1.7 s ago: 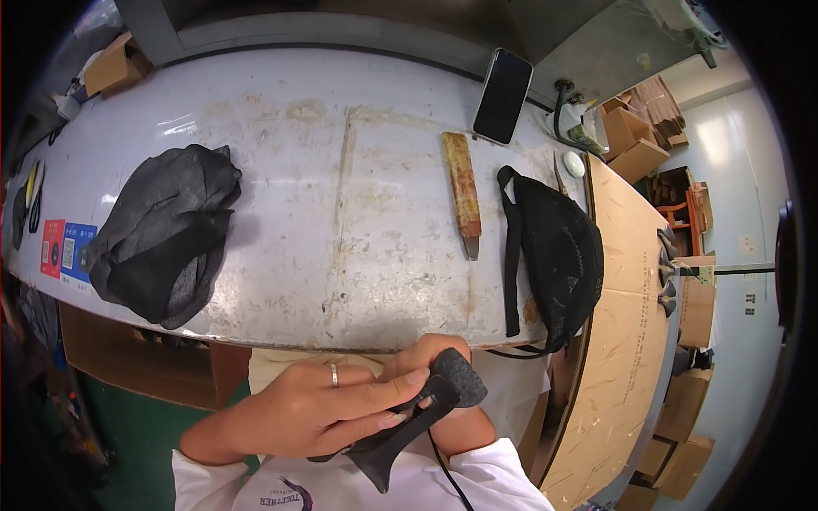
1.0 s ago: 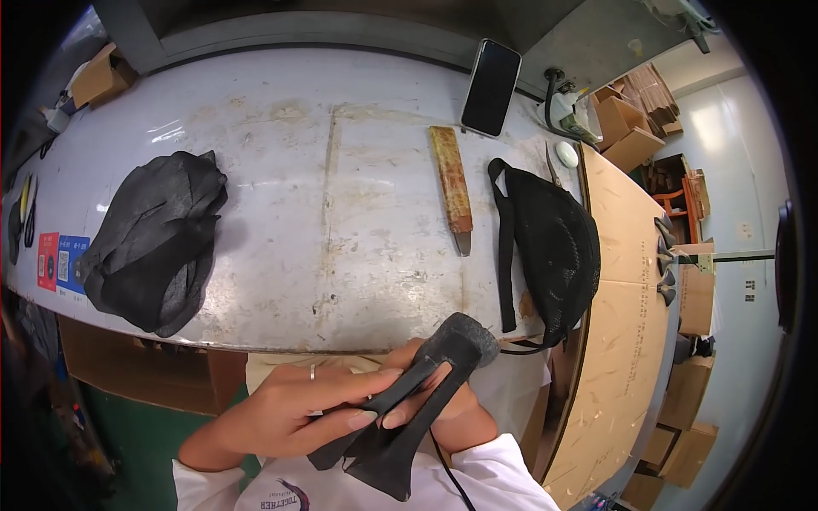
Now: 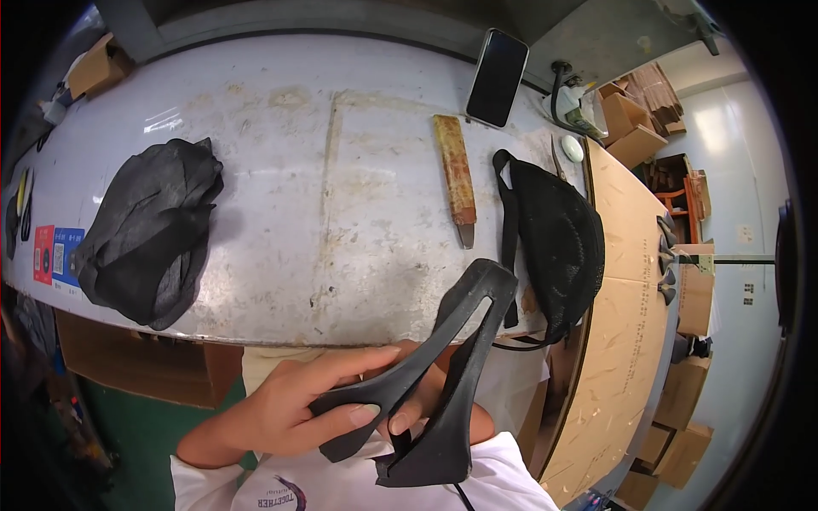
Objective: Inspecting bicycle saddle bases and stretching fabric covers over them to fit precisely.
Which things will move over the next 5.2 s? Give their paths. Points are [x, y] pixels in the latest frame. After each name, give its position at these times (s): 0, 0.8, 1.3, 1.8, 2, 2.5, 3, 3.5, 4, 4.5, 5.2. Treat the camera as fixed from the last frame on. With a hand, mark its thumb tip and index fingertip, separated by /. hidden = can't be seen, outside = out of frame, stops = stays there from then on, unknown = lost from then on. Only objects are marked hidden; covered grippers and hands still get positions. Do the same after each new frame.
black fabric-covered bicycle saddle shell: [428, 390] [421, 396] [404, 349] [409, 362] [407, 354] [386, 282] [360, 255] [335, 244] [355, 262] [298, 233] [286, 315]
left hand: [368, 413]/[388, 351] [362, 429]/[389, 364] [352, 382]/[350, 310] [364, 401]/[366, 328] [371, 403]/[372, 331] [347, 335]/[307, 254] [342, 349]/[255, 268] [326, 304]/[283, 234] [336, 342]/[296, 272] [303, 309]/[277, 254] [330, 412]/[350, 314]
right hand: [402, 430]/[362, 405] [405, 428]/[369, 389] [373, 417]/[347, 329] [394, 382]/[385, 288] [388, 405]/[388, 282] [405, 389]/[382, 416] [392, 376]/[390, 426] [404, 455]/[397, 323] [418, 337]/[448, 284] [368, 390]/[386, 355] [351, 333]/[367, 336]

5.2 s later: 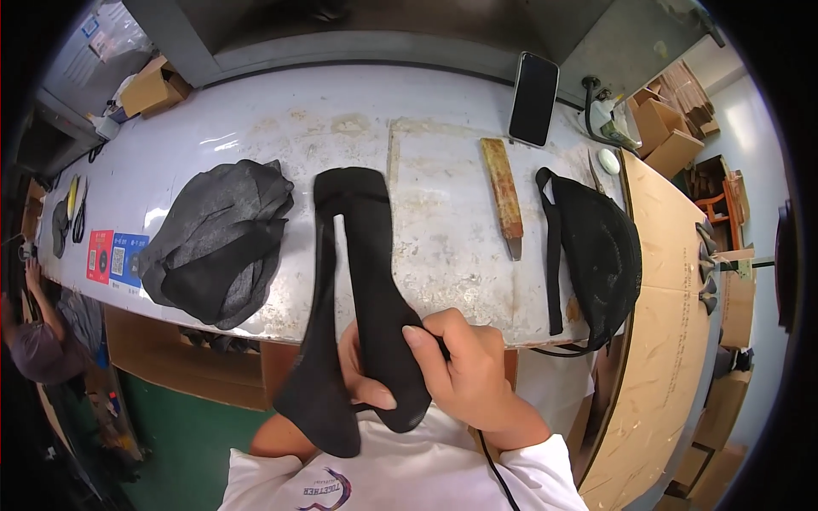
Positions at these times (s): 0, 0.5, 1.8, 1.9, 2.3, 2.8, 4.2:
black fabric-covered bicycle saddle shell: [358, 313] [351, 317] [367, 315] [381, 335] [402, 366] [376, 360] [348, 392]
left hand: [392, 398]/[413, 315] [405, 373]/[420, 311] [400, 388]/[411, 340] [404, 382]/[409, 335] [419, 388]/[429, 359] [375, 392]/[393, 349] [372, 358]/[393, 287]
right hand: [415, 330]/[428, 333] [427, 318]/[422, 330] [415, 352]/[423, 374] [420, 351]/[439, 364] [438, 370]/[433, 361] [474, 359]/[417, 357] [397, 314]/[404, 319]

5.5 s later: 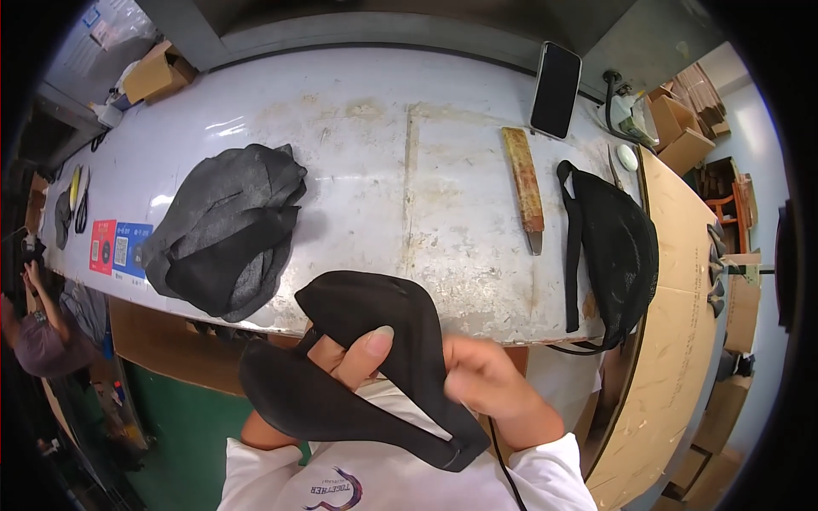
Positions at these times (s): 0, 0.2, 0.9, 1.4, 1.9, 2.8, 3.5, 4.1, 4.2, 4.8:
black fabric-covered bicycle saddle shell: [364, 370] [379, 374] [398, 276] [304, 281] [322, 259] [427, 384] [422, 378] [449, 386] [448, 394] [453, 378]
left hand: [380, 339]/[390, 305] [392, 339]/[405, 312] [421, 369]/[435, 345] [389, 350]/[385, 304] [358, 316]/[373, 280] [422, 338]/[406, 358] [426, 323]/[430, 317] [441, 322]/[446, 329] [448, 330]/[448, 328] [482, 298]/[464, 310]
right hand: [444, 380]/[422, 369] [443, 379]/[441, 401] [453, 332]/[452, 315] [426, 353]/[436, 332] [434, 368]/[474, 306] [441, 333]/[457, 275] [483, 310]/[472, 297] [462, 316]/[465, 345] [464, 318]/[466, 343] [466, 346]/[483, 285]

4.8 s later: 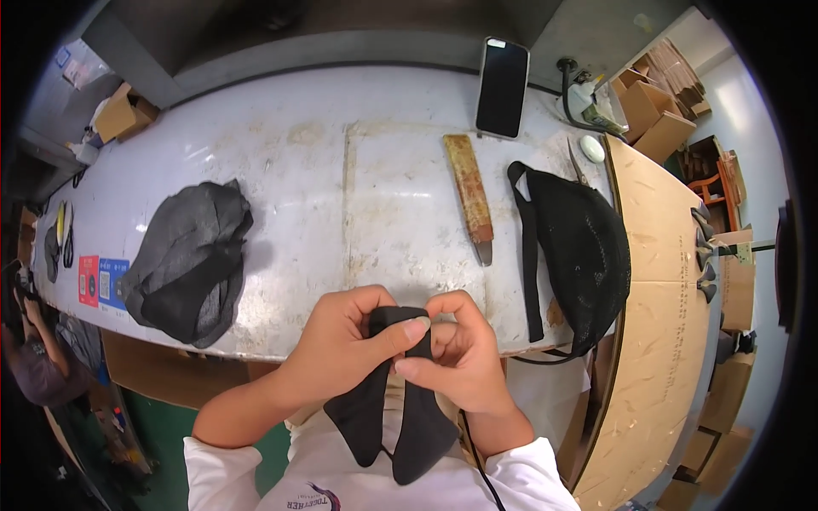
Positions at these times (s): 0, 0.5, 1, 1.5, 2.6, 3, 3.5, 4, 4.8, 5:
black fabric-covered bicycle saddle shell: [394, 402] [371, 46] outside [257, 271] [336, 401] [348, 397] [362, 426] [368, 410] [346, 388] [338, 386]
left hand: [417, 323]/[403, 335] [376, 20]/outside [267, 62]/[275, 33] [172, 280]/[113, 224] [355, 402]/[356, 386] [346, 392]/[354, 373] [347, 360]/[364, 346] [347, 343]/[356, 333] [318, 324]/[331, 308] [306, 320]/[317, 303]
right hand: [406, 370]/[425, 308] [487, 328]/[511, 298] [463, 335]/[479, 317] [465, 327]/[474, 313] [372, 355]/[372, 366] [362, 353]/[365, 368] [376, 355]/[383, 375] [382, 360]/[367, 379] [367, 422]/[376, 423] [375, 426]/[378, 426]

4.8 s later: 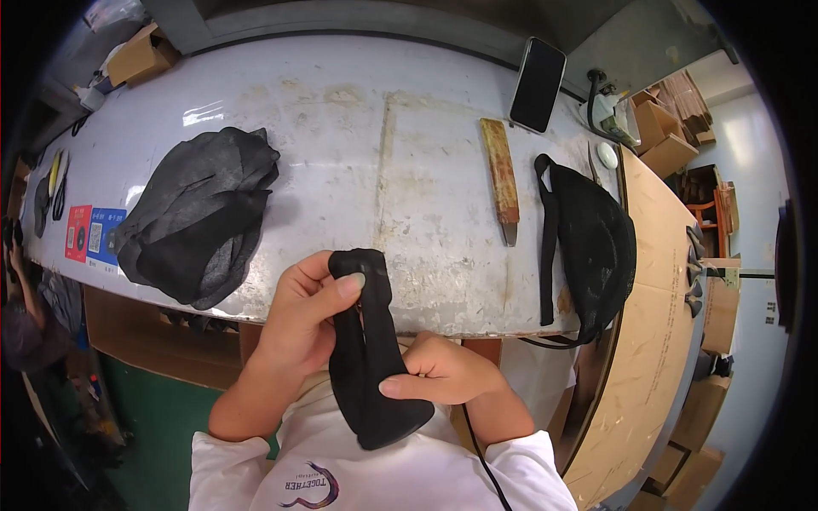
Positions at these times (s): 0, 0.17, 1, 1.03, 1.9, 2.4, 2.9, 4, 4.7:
black fabric-covered bicycle saddle shell: [371, 355] [362, 353] [388, 372] [388, 371] [365, 373] [354, 392] [344, 293] [396, 279] [400, 279]
left hand: [352, 282]/[365, 267] [338, 276]/[350, 260] [396, 323]/[407, 317] [395, 317]/[407, 313] [391, 332]/[365, 350] [386, 323]/[366, 362] [361, 304]/[357, 301] [417, 343]/[424, 329] [429, 330]/[425, 311]
right hand: [388, 394]/[392, 396] [396, 398]/[395, 398] [392, 357]/[396, 336] [389, 352]/[397, 329] [427, 338]/[416, 310] [419, 309]/[405, 291] [386, 357]/[377, 298] [442, 304]/[414, 267] [439, 303]/[419, 263]

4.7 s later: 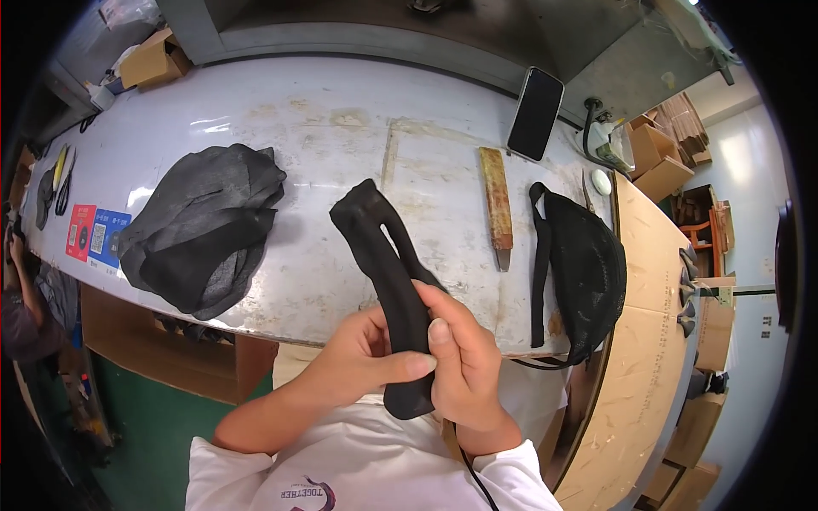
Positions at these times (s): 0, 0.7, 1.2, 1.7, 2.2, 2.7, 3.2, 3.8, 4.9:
black fabric-covered bicycle saddle shell: [399, 300] [345, 319] [351, 324] [314, 375] [328, 385] [327, 399] [321, 395] [335, 376] [348, 354]
left hand: [425, 349]/[421, 331] [411, 384]/[407, 376] [381, 347]/[377, 320] [373, 393]/[369, 353] [383, 409]/[377, 367] [395, 414]/[393, 394] [388, 389]/[382, 377] [376, 357]/[391, 355] [367, 303]/[385, 303]
right hand: [435, 324]/[417, 286] [443, 308]/[447, 270] [431, 340]/[456, 272] [406, 354]/[418, 364] [440, 345]/[422, 375] [411, 354]/[420, 385] [431, 360]/[422, 373] [425, 339]/[416, 357] [443, 339]/[412, 344]

